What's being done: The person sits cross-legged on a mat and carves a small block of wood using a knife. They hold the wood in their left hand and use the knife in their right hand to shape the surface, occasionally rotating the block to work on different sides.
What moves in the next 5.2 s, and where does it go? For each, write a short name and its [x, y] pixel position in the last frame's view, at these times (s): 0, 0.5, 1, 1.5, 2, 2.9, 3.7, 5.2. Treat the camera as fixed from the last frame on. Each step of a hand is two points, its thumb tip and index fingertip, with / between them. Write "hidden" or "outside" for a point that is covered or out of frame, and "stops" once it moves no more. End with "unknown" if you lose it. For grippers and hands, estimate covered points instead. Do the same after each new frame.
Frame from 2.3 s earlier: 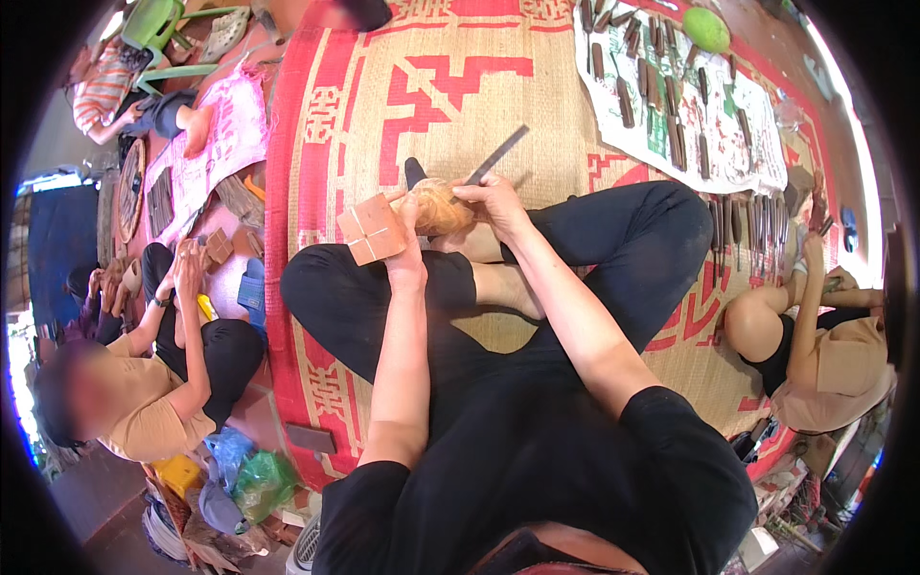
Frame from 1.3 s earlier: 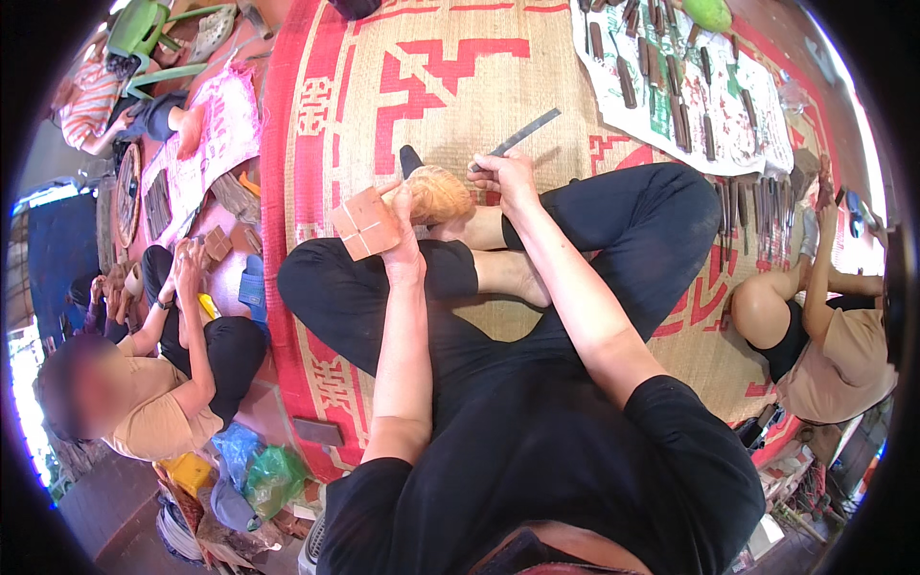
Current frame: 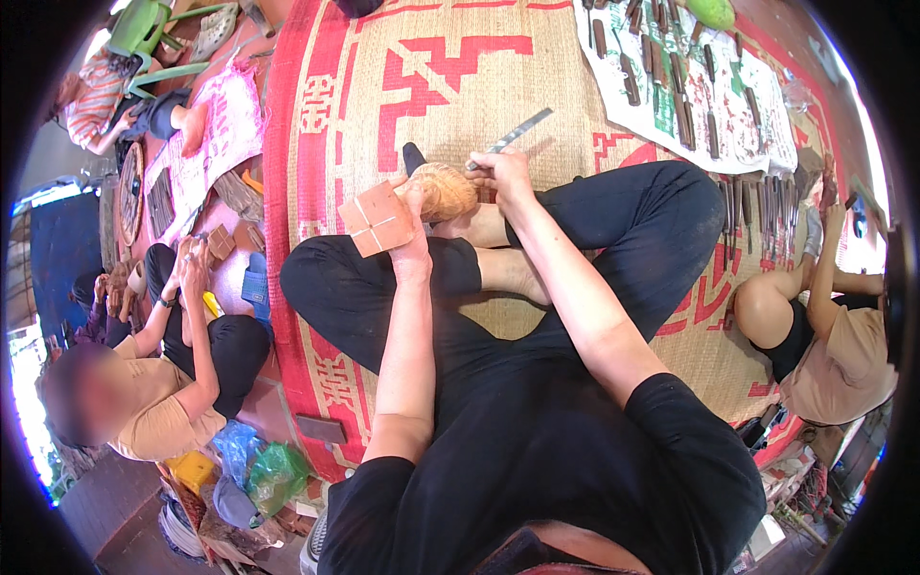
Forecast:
flat metal carving knife: [509, 138] [506, 132] [488, 130] [487, 133] [482, 129] [483, 131] [481, 127] [478, 113]
left hand: [419, 187]/[403, 181] [415, 187]/[400, 181] [417, 189]/[402, 183] [417, 188]/[402, 182] [420, 188]/[403, 181] [438, 197]/[417, 182] [438, 198]/[412, 182] [451, 212]/[424, 187]
right hand: [471, 154]/[474, 156] [469, 153]/[471, 153] [455, 159]/[460, 159] [451, 159]/[457, 159] [452, 156]/[455, 158] [456, 163]/[462, 162] [450, 166]/[457, 165] [448, 150]/[456, 150]

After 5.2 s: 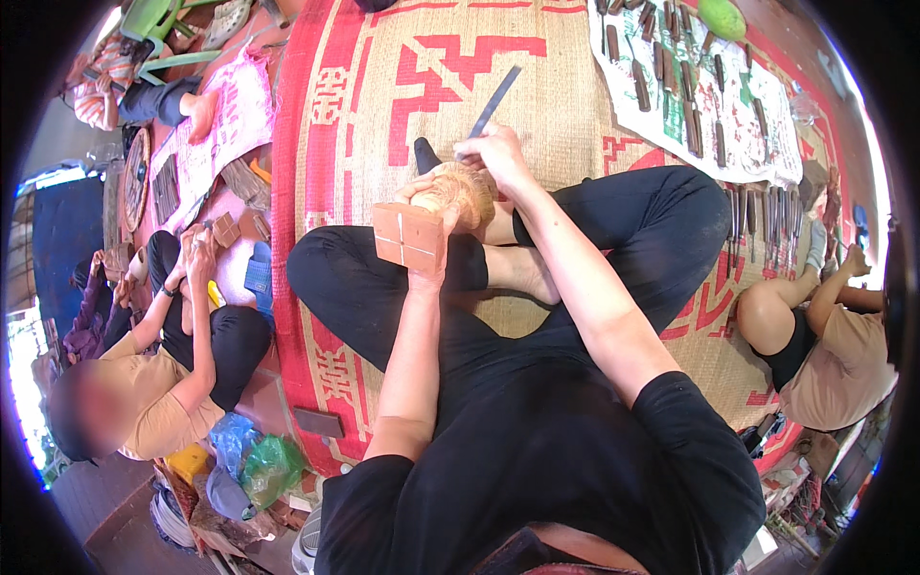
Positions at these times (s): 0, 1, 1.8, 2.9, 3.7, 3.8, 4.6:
carved wooden figurine with square base: [431, 213] [433, 216] [436, 219] [450, 224] [443, 215] stops
flat metal carving knife: [487, 112] [467, 108] [472, 102] [461, 115] [488, 101] [485, 99] [502, 139]
left hand: [459, 209]/[432, 183] [459, 210]/[429, 187] [468, 217]/[438, 190] [491, 222]/[459, 193] [476, 206]/[454, 184] [476, 204]/[454, 182] [474, 203]/[440, 164]
right hand: [457, 148]/[464, 148] [444, 149]/[454, 145] [450, 144]/[457, 141] [452, 155]/[461, 149] [484, 137]/[489, 136] [487, 138]/[492, 137] [547, 118]/[552, 123]

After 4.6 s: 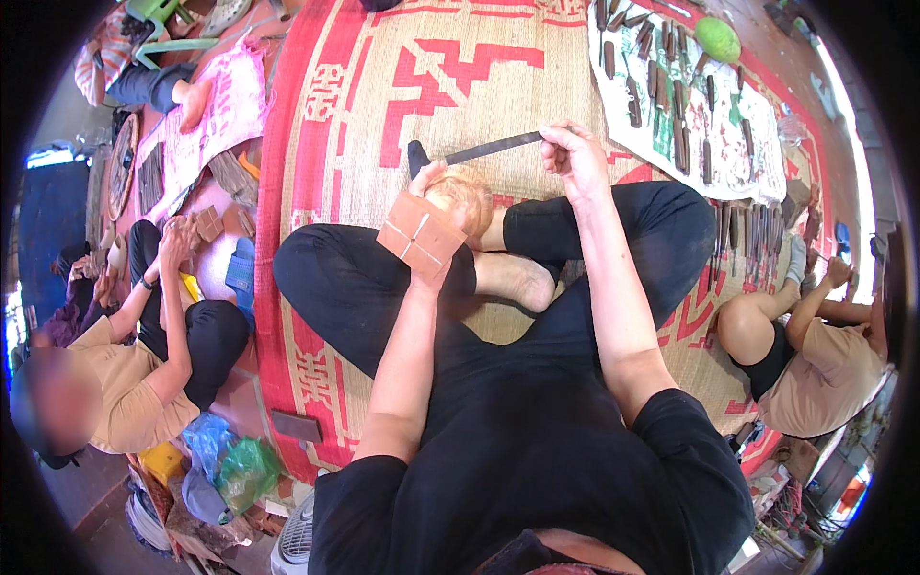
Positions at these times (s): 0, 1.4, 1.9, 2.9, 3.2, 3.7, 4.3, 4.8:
flat metal carving knife: [500, 145] [511, 158] [511, 149] [505, 133] [514, 138] [591, 192] [592, 267] [523, 111]
left hand: [469, 207]/[438, 166] [465, 198]/[456, 188] [472, 198]/[465, 189] [470, 197]/[460, 186] [469, 197]/[459, 186] [464, 201]/[455, 183] [464, 206]/[449, 180] [452, 209]/[430, 182]
right hand: [546, 128]/[551, 133] [536, 130]/[542, 128] [527, 126]/[526, 126] [481, 151]/[480, 158] [482, 165]/[480, 167] [526, 196]/[544, 176] [529, 248]/[559, 235] [491, 141]/[498, 136]

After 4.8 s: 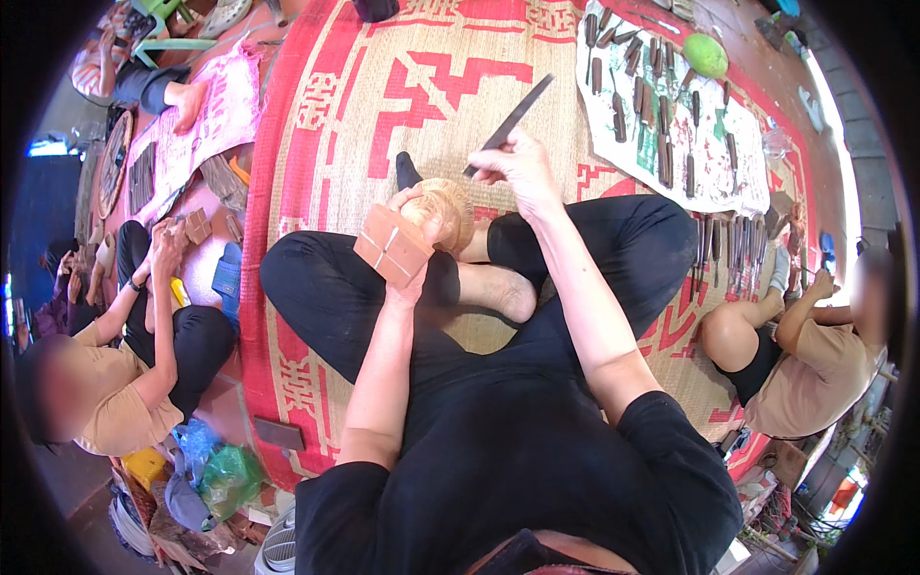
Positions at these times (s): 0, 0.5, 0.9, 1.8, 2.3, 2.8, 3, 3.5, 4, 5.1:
carved wooden figurine with square base: [415, 230] [417, 236] [418, 237] [420, 235] [420, 232] [422, 236] [423, 235] [422, 234] [422, 233] [453, 252]
flat metal carving knife: [509, 125] [490, 157] [512, 150] [492, 141] [473, 146] [487, 131] [471, 137] [458, 139] [459, 123] [480, 141]
left hand: [438, 220]/[417, 193] [440, 225]/[420, 199] [440, 226]/[420, 199] [442, 224]/[422, 199] [442, 224]/[422, 198] [444, 225]/[422, 199] [445, 227]/[420, 200] [450, 223]/[418, 194] [448, 226]/[415, 198] [490, 250]/[453, 222]
right hand: [477, 154]/[484, 150] [460, 185]/[462, 179] [474, 170]/[477, 168] [464, 165]/[467, 164] [457, 165]/[462, 166] [456, 159]/[461, 158] [450, 165]/[454, 162] [443, 165]/[450, 166] [443, 159]/[448, 158] [467, 173]/[464, 168]

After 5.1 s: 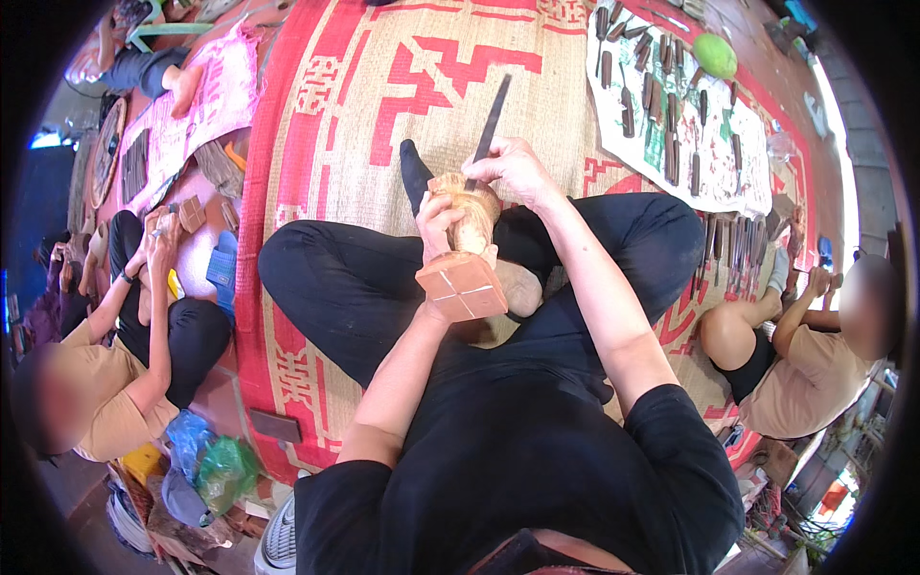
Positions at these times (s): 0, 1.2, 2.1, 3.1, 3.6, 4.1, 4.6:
carved wooden figurine with square base: [460, 244] [487, 256] [495, 259] stops
flat metal carving knife: [489, 131] [514, 123] [505, 127] [521, 104] [504, 122] [504, 120] [540, 110]
left hand: [497, 243]/[461, 213] [514, 265]/[508, 242] stops
right hand: [474, 163]/[472, 158] [487, 157]/[486, 152] [489, 160]/[487, 155] [492, 142]/[492, 140] [483, 160]/[483, 155] [486, 154]/[484, 151] [503, 141]/[501, 137]

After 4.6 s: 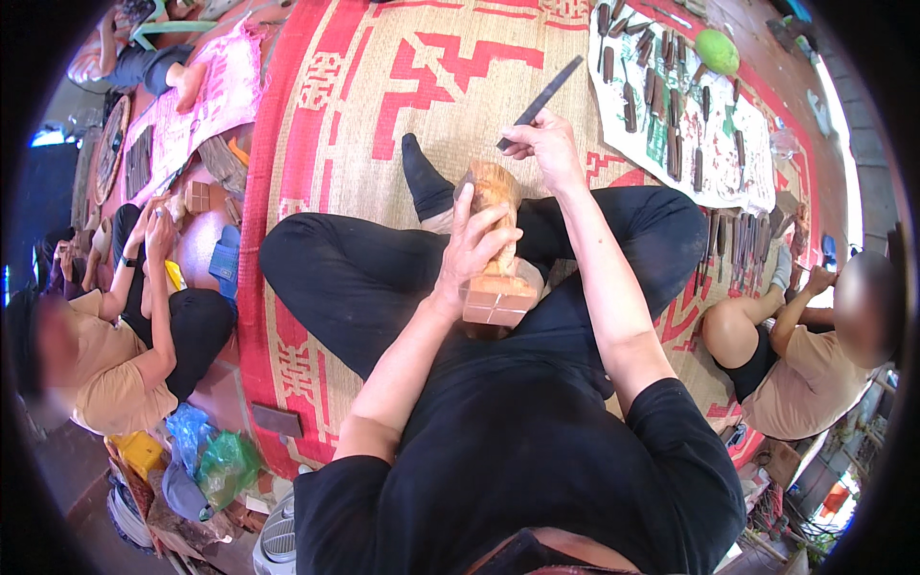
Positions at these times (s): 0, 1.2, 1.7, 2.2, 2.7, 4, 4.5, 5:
carved wooden figurine with square base: [496, 244] [486, 242] [482, 238] [464, 233] [467, 233] [449, 232] [440, 230] [440, 229]
flat metal carving knife: [539, 103] [516, 128] [542, 121] [537, 126] [541, 129] [532, 136] [530, 145] [516, 138]
left hand: [513, 258]/[514, 236] [514, 249]/[511, 225] [511, 249]/[506, 223] [495, 234]/[486, 209] [498, 232]/[489, 211] [488, 237]/[467, 198] [473, 227]/[454, 199] [469, 226]/[456, 201]
right hand: [503, 135]/[501, 130] [494, 153]/[492, 147] [507, 142]/[507, 137] [500, 143]/[500, 141] [504, 143]/[505, 139] [493, 167]/[496, 160] [486, 166]/[489, 162] [479, 166]/[478, 162]

